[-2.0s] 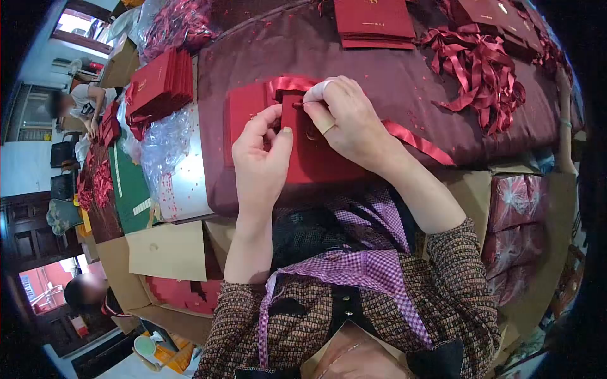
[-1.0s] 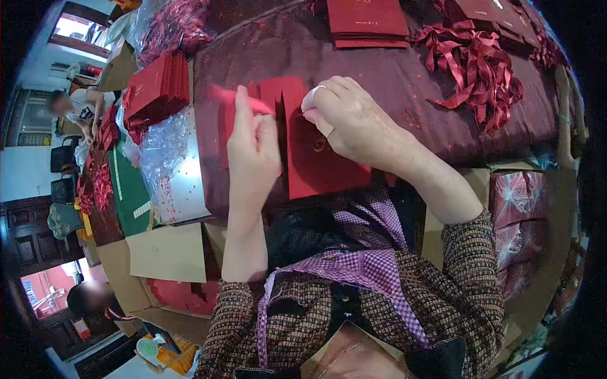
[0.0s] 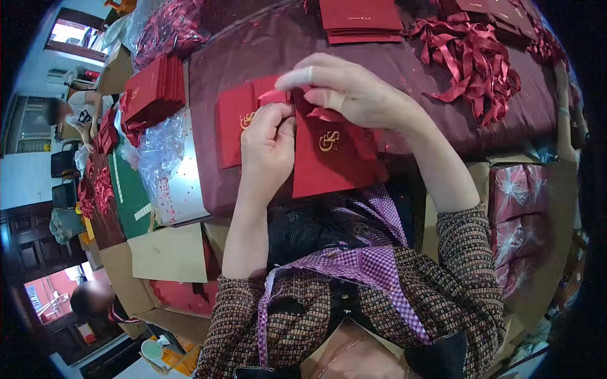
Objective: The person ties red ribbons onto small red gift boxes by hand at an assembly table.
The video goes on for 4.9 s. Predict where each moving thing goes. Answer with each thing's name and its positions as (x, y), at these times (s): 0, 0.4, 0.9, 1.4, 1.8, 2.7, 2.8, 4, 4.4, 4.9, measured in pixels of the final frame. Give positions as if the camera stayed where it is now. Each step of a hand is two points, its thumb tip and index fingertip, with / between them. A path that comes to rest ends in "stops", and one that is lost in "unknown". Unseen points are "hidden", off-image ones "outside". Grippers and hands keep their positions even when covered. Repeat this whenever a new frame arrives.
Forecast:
red paper gift bag with gold logo: (334, 147) (344, 142) (330, 126) (331, 124) (333, 118) (341, 117) (342, 116) (336, 123) stops
red satin ribbon: (327, 116) (290, 101) (335, 82) (335, 83) (335, 83) (345, 90) (336, 88) (326, 92) stops
left hand: (290, 120)/(290, 113) (210, 109)/(213, 103) (146, 364)/(179, 350) outside/(226, 373) (303, 193)/(296, 217) (297, 111)/(292, 96) (293, 115)/(291, 101) (287, 132)/(293, 110) (289, 130)/(294, 113) (294, 128)/(298, 116)
right hand: (307, 99)/(291, 91) (333, 89)/(326, 88) (335, 70)/(326, 67) (335, 70)/(322, 64) (371, 87)/(353, 75) (349, 156)/(349, 146) (328, 143)/(328, 133) (310, 133)/(318, 128) (317, 129)/(322, 124) (315, 128)/(324, 125)

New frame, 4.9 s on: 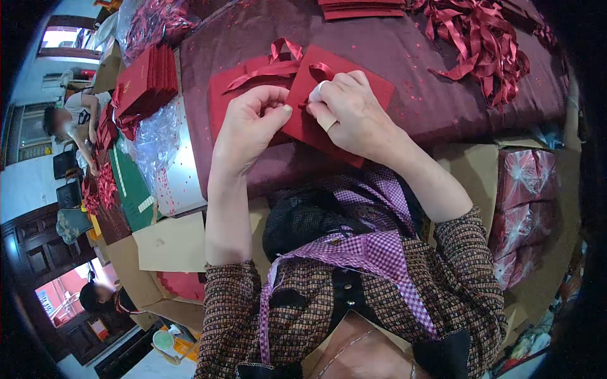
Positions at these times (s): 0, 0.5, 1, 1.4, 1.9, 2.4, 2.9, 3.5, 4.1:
red paper gift bag with gold logo: (337, 104) (338, 85) (338, 95) (340, 88) (339, 90) (342, 87) (339, 96) (343, 138) (345, 137)
red satin ribbon: (322, 71) (315, 64) (319, 64) (325, 68) (320, 67) (323, 65) (319, 68) (294, 79) (291, 89)
left hand: (290, 109)/(293, 96) (293, 108)/(293, 94) (290, 110)/(290, 92) (290, 112)/(290, 93) (293, 110)/(292, 93) (300, 111)/(300, 99) (297, 118)/(302, 103) (290, 119)/(297, 116) (291, 103)/(279, 70)
right hand: (312, 108)/(321, 105) (311, 105)/(320, 105) (331, 94)/(335, 92) (326, 117)/(330, 109) (316, 109)/(324, 108) (318, 117)/(323, 108) (321, 117)/(328, 111) (331, 113)/(330, 107) (320, 96)/(318, 89)

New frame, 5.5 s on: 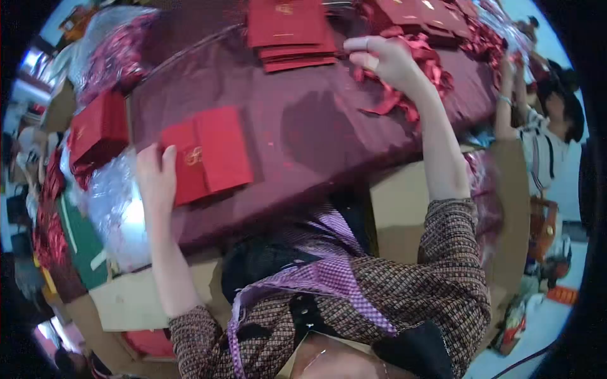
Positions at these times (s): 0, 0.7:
left hand: (169, 149)/(156, 146) (211, 140)/(192, 134)
right hand: (354, 59)/(349, 45) (325, 115)/(324, 106)

